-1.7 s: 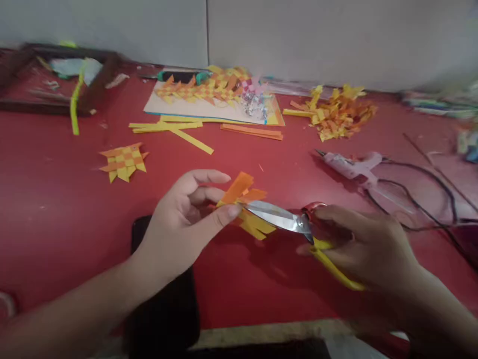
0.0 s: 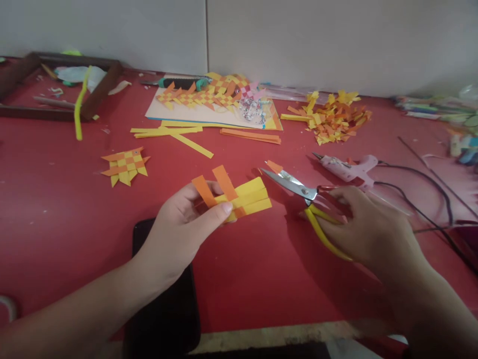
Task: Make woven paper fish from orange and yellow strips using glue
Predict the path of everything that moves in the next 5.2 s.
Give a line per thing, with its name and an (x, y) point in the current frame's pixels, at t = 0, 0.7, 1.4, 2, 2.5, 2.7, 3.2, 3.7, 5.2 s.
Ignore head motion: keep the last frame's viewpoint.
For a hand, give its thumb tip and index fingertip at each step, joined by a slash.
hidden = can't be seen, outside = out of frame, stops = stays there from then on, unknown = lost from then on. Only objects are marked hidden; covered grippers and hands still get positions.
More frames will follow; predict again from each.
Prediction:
orange and yellow woven paper fish: (232, 202) (223, 197) (227, 201) (232, 215) (237, 219) (238, 214) (237, 214) (235, 217) (242, 222)
scissors with red and yellow handles: (308, 195) (298, 222) (297, 223) (300, 224) (301, 223) (303, 222) (304, 224) (306, 225) (307, 234)
orange paper offcut: (273, 167) (264, 195) stops
left hand: (231, 202)/(222, 193) (232, 198)/(219, 199) (234, 201)/(223, 197) (228, 199)/(213, 186) (229, 209)/(234, 198) (238, 217)/(233, 191) (233, 217)/(235, 201) (226, 215)/(237, 204) (240, 220)/(237, 203)
right hand: (307, 211)/(329, 201) (296, 240)/(313, 219) (299, 237)/(311, 219) (306, 229)/(317, 219) (311, 226)/(322, 216) (313, 222)/(327, 214) (308, 225)/(326, 211) (314, 224)/(327, 214) (300, 254)/(317, 235)

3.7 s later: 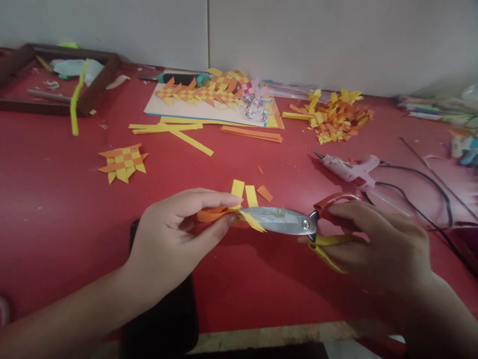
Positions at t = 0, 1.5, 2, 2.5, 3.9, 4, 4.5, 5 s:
orange and yellow woven paper fish: (236, 216) (243, 221) (244, 223) (240, 224) (242, 231) (243, 231) (240, 223) (210, 181)
scissors with red and yellow handles: (308, 225) (310, 235) (321, 245) (317, 248) (314, 246) (313, 244) (328, 216) (334, 213)
left hand: (227, 214)/(237, 202) (240, 219)/(238, 202) (241, 217)/(234, 203) (239, 217)/(230, 205) (242, 223)/(226, 204) (244, 223)/(226, 204) (240, 215)/(229, 193) (200, 168)/(190, 154)
right hand: (315, 224)/(328, 214) (301, 254)/(318, 235) (317, 261)/(336, 254) (318, 262)/(341, 247) (306, 271)/(348, 258) (306, 271)/(347, 256) (319, 234)/(348, 232) unknown

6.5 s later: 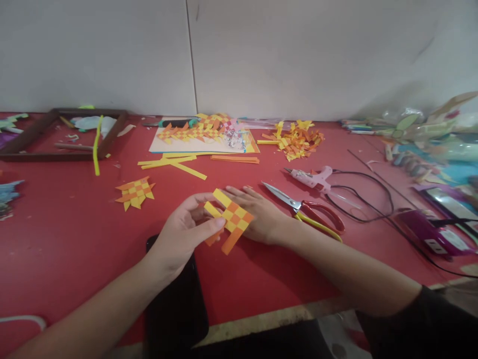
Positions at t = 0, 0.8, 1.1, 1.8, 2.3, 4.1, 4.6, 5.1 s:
orange and yellow woven paper fish: (232, 217) (215, 205) (217, 209) (218, 209) (220, 211) (218, 217) (205, 204) (207, 209)
scissors with red and yellow handles: (297, 207) (295, 213) (294, 215) (295, 262) (295, 262) hidden hidden (291, 256)
left hand: (227, 217)/(215, 199) (225, 211)/(218, 209) (226, 215)/(216, 209) (222, 213)/(210, 197) (224, 216)/(211, 203) (224, 209)/(210, 199) (226, 208)/(207, 204) (224, 212)/(215, 203)

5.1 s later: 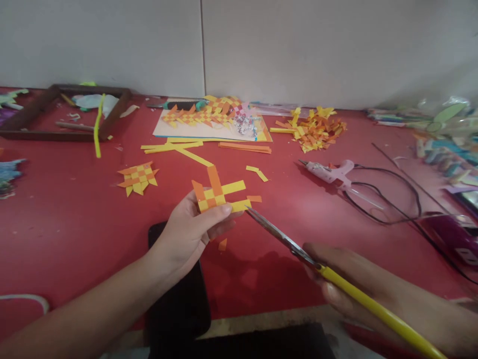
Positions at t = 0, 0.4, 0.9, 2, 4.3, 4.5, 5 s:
orange and yellow woven paper fish: (214, 199) (215, 201) (216, 202) (215, 202) (218, 211) stops
scissors with red and yellow handles: (308, 259) (298, 256) (298, 256) (297, 256) (292, 248) stops
left hand: (233, 205)/(222, 194) (233, 206)/(222, 194) (236, 208)/(222, 199) (235, 208)/(223, 200) (239, 207)/(231, 210) (241, 208)/(234, 211) (242, 208)/(236, 211)
right hand: (313, 287)/(321, 284) (295, 283)/(305, 285) (290, 279)/(319, 285) (290, 279)/(319, 284) (297, 267)/(295, 268) unknown

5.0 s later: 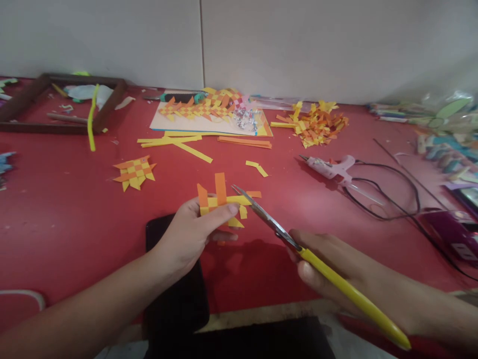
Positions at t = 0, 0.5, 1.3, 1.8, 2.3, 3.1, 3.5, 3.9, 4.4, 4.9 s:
orange and yellow woven paper fish: (218, 207) (218, 207) (220, 206) (228, 205) (224, 189) (231, 196) (234, 200) stops
scissors with red and yellow handles: (291, 241) (290, 241) (300, 236) (308, 249) (317, 263) (303, 263) stops
left hand: (242, 203)/(235, 206) (242, 204)/(235, 208) (233, 200)/(226, 204) (244, 214)/(234, 209) (234, 192)/(231, 196) (239, 202)/(236, 207) (241, 204)/(237, 210) (242, 205)/(235, 211) stops
right hand: (290, 270)/(298, 271) (289, 265)/(297, 268) (299, 262)/(310, 272) unknown

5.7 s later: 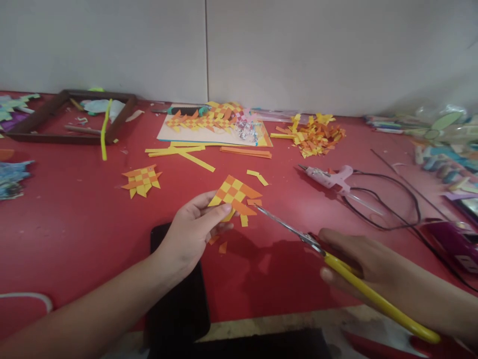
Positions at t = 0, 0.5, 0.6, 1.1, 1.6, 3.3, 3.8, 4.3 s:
orange and yellow woven paper fish: (231, 195) (217, 207) (217, 206) (218, 212) (219, 217) (221, 217) (200, 188) (214, 199)
scissors with red and yellow handles: (309, 257) (311, 245) (314, 246) (299, 256) (298, 256) (304, 254) (318, 240) (332, 224)
left hand: (233, 204)/(224, 203) (238, 208)/(221, 201) (237, 208)/(221, 203) (237, 209)/(219, 208) (238, 213)/(230, 215) (240, 211)/(226, 214) (211, 190)/(208, 176) (219, 199)/(218, 179)

